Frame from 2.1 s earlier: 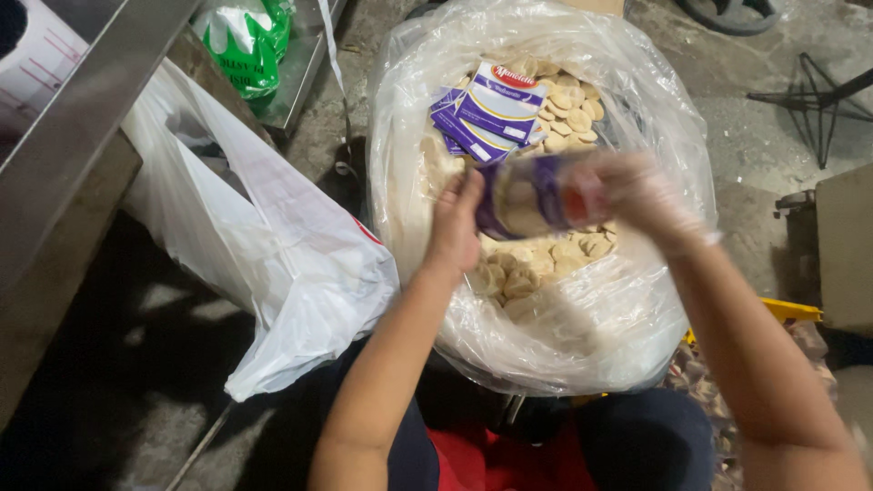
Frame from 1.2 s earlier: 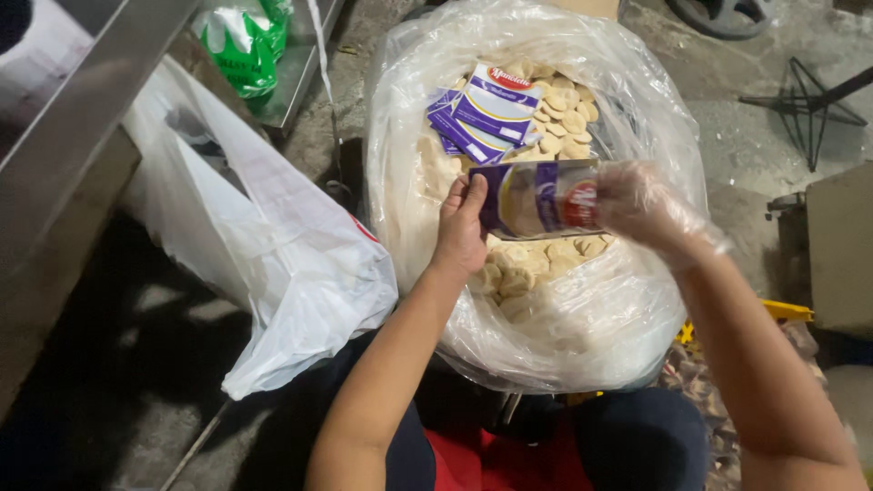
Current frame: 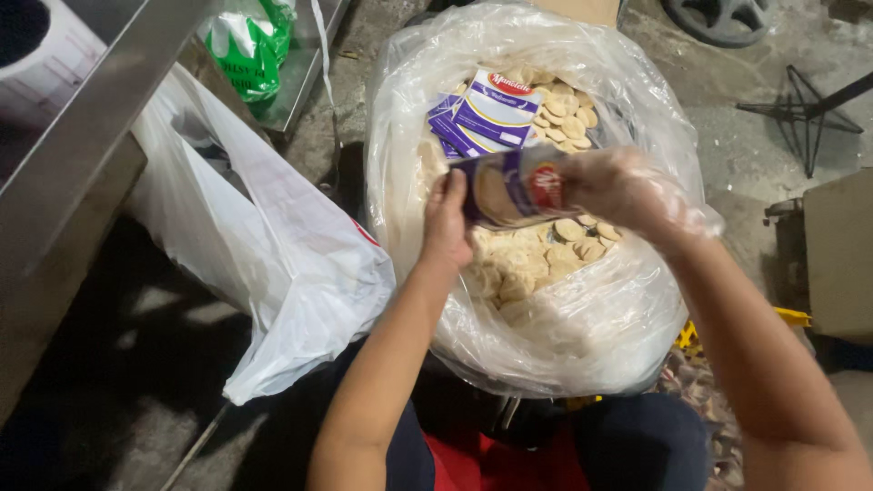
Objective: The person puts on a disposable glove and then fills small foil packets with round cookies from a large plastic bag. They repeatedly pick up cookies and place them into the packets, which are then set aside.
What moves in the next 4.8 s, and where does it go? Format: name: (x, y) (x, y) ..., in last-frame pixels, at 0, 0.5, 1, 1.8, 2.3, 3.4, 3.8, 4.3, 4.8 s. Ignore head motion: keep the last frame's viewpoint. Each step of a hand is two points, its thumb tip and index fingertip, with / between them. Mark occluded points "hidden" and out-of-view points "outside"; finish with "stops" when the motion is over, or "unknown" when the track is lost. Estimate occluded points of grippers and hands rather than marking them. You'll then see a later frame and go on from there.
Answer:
purple and silver foil packet: (516, 188) (480, 152) (485, 157) (567, 205) (789, 293) (705, 337) (712, 337) (722, 337) (732, 336)
purple and silver foil packet: (498, 109) (498, 109) (498, 109) (498, 109) (498, 109) (473, 103) (486, 108) (467, 99) (493, 286)
left hand: (459, 173)/(467, 170) (408, 157)/(426, 147) (414, 160)/(428, 153) (491, 203)/(516, 184) (652, 299)/(621, 250) (475, 142)/(464, 136) (475, 137)/(458, 134) (462, 140)/(457, 144) (438, 299)/(440, 290)
right hand: (555, 190)/(560, 187) (515, 190)/(541, 195) (532, 185)/(537, 172) (615, 245)/(617, 225) (834, 301)/(838, 304) (713, 329)/(725, 323) (709, 279)/(717, 271) (530, 235)/(520, 222) (534, 256)/(529, 246)

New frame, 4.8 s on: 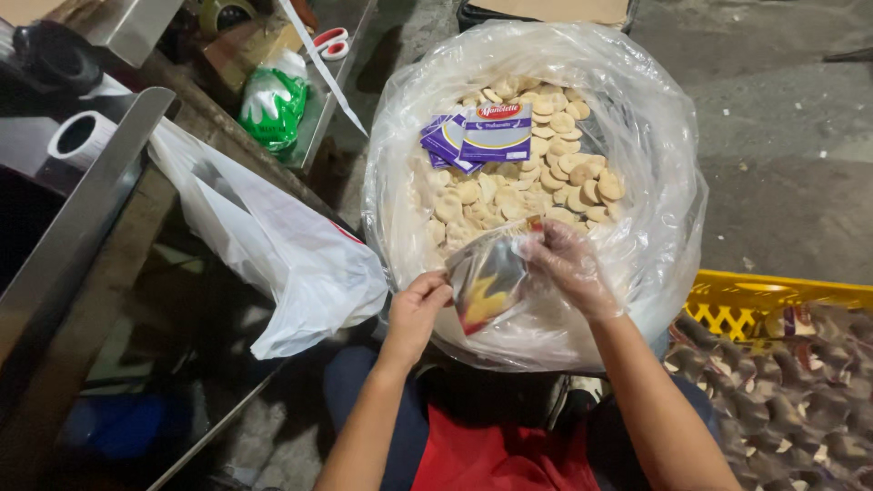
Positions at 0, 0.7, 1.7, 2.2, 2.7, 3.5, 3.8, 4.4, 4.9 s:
purple and silver foil packet: (488, 277) (485, 272) (491, 228) (466, 219) (524, 213) (526, 270) (517, 278) (523, 275) (535, 272)
left hand: (447, 294)/(451, 286) (480, 269)/(479, 278) (472, 256)/(480, 246) (498, 257)/(499, 256) (528, 274)/(536, 265) (463, 234)/(474, 231) (461, 244)/(467, 240) (467, 235)/(476, 230) (501, 257)/(494, 247)
right hand: (529, 246)/(527, 238) (490, 273)/(489, 254) (494, 278)/(489, 272) (493, 272)/(488, 264) (508, 259)/(504, 255) (526, 251)/(503, 257) (517, 262)/(500, 266) (535, 281)/(502, 246) (503, 283)/(504, 262)

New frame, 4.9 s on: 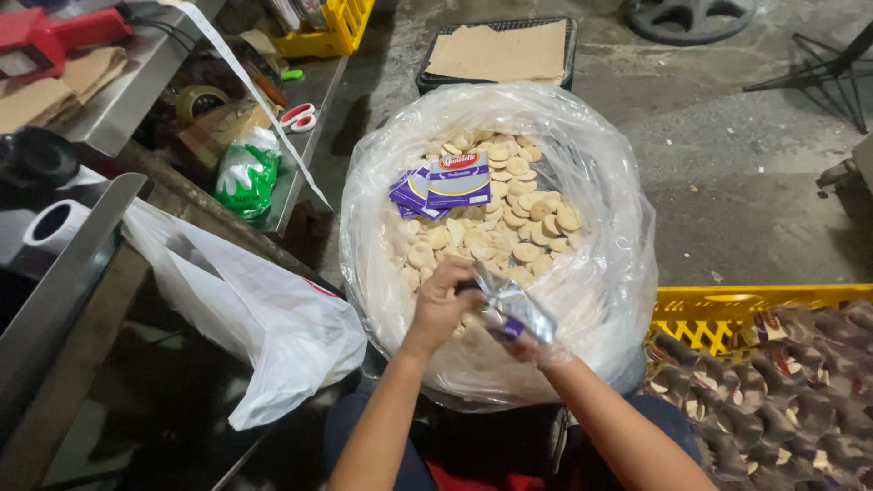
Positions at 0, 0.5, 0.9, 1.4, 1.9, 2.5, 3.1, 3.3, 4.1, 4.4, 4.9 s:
purple and silver foil packet: (510, 307) (501, 314) (525, 331) (517, 333) (497, 325) (441, 267) (448, 269) (451, 271) (458, 277) (491, 296) (433, 257)
handful of round cookies: hidden hidden hidden hidden hidden (538, 202) (555, 250) (558, 251) hidden hidden hidden
left hand: (475, 296)/(468, 287) (461, 292)/(458, 293) (485, 312)/(486, 308) (485, 313)/(485, 305) (465, 289)/(468, 271) (384, 247)/(412, 236) (388, 245)/(420, 236) (391, 247)/(420, 239) (404, 251)/(425, 247) (444, 261)/(450, 260) (384, 252)/(393, 247)
right hand: (484, 322)/(483, 301) (499, 335)/(486, 303) (497, 330)/(499, 300) (489, 334)/(484, 302) (480, 339)/(464, 309) (532, 218)/(536, 187) (541, 251)/(547, 235) (542, 252)/(545, 238) (495, 290)/(499, 289) (507, 323)/(502, 306) (554, 255)/(543, 245)

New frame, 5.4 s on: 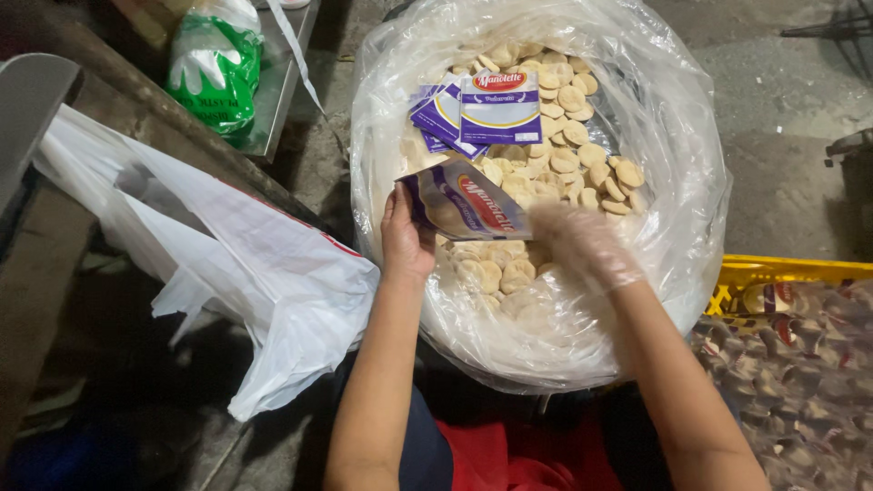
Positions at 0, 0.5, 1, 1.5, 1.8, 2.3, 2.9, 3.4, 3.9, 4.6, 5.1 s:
purple and silver foil packet: (464, 202) (466, 200) (484, 212) (499, 218) (463, 192) (466, 193) (468, 193) (476, 200) (512, 228) (460, 190) (466, 192)
left hand: (397, 187)/(409, 182) (398, 188)/(410, 181) (421, 190)/(432, 188) (438, 195)/(448, 191) (394, 186)/(405, 178) (398, 187)/(409, 178) (398, 186)/(408, 178) (409, 187)/(420, 182) (460, 201)/(470, 202) (394, 186)/(406, 177) (397, 185)/(408, 179)
right hand: (539, 203)/(529, 215) (570, 202)/(563, 186) (550, 223)/(546, 209) (563, 245)/(552, 237) (517, 266)/(519, 255) (534, 243)/(530, 242) (510, 268)/(496, 256) (561, 222)/(556, 214) (553, 247)/(545, 241) (509, 264)/(507, 254) (572, 221)/(560, 208)

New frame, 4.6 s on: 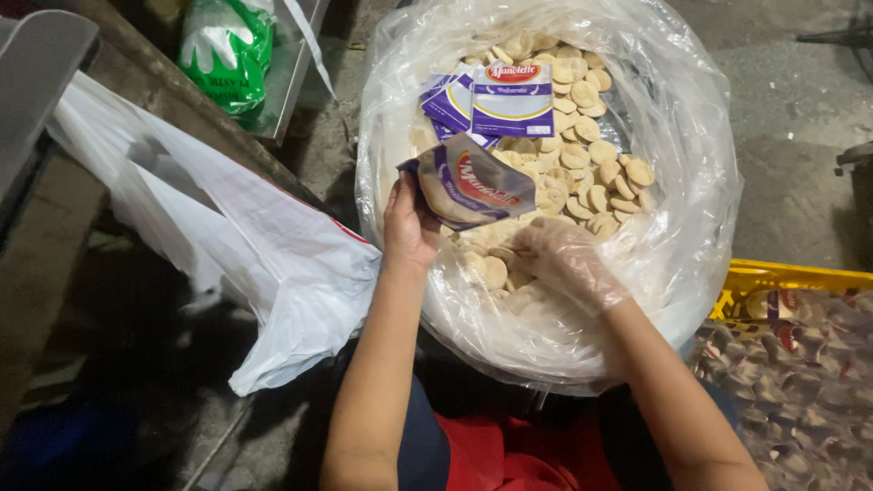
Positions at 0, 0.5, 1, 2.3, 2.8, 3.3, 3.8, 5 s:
purple and silver foil packet: (468, 183) (473, 184) (504, 209) (519, 225) (481, 184) (500, 194) (529, 217) (734, 306)
left hand: (401, 176)/(414, 167) (405, 175)/(416, 169) (448, 185)/(458, 183) (465, 191)/(476, 189) (414, 176)/(426, 168) (438, 181)/(447, 174) (469, 203)/(485, 195) (480, 147)/(477, 123)
right hand: (514, 259)/(512, 249) (579, 217)/(568, 204) (566, 218)/(562, 208) (561, 231)/(557, 225) (490, 275)/(499, 269) (577, 206)/(589, 188) (562, 228)/(561, 212) (752, 280)/(758, 279)

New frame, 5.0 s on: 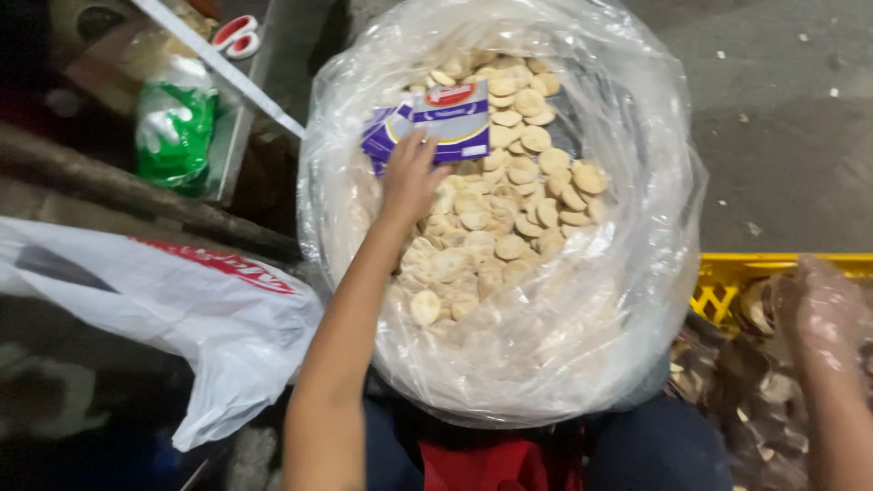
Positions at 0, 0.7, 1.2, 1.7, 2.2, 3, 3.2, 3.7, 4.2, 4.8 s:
purple and silver foil packet: (452, 121) (503, 193) (479, 229) (470, 228) (474, 232) (493, 228) (518, 247) (522, 288) (500, 293) (426, 228)
left hand: (443, 170)/(435, 147) (451, 223)/(443, 204) (437, 220)/(443, 223) (493, 257)/(486, 261) (447, 247)/(449, 238) (499, 295)/(497, 284) (524, 311)/(520, 293) (468, 263)/(475, 255) (457, 255)/(461, 239) (361, 198)/(374, 195)
right hand: (783, 275)/(791, 273) (528, 213)/(520, 202) (547, 218)/(554, 201) (485, 257)/(488, 242) (496, 243)/(499, 231) (504, 282)/(504, 261) (541, 276)/(525, 236) (504, 283)/(500, 262) (507, 286)/(491, 260) (596, 189)/(595, 174)

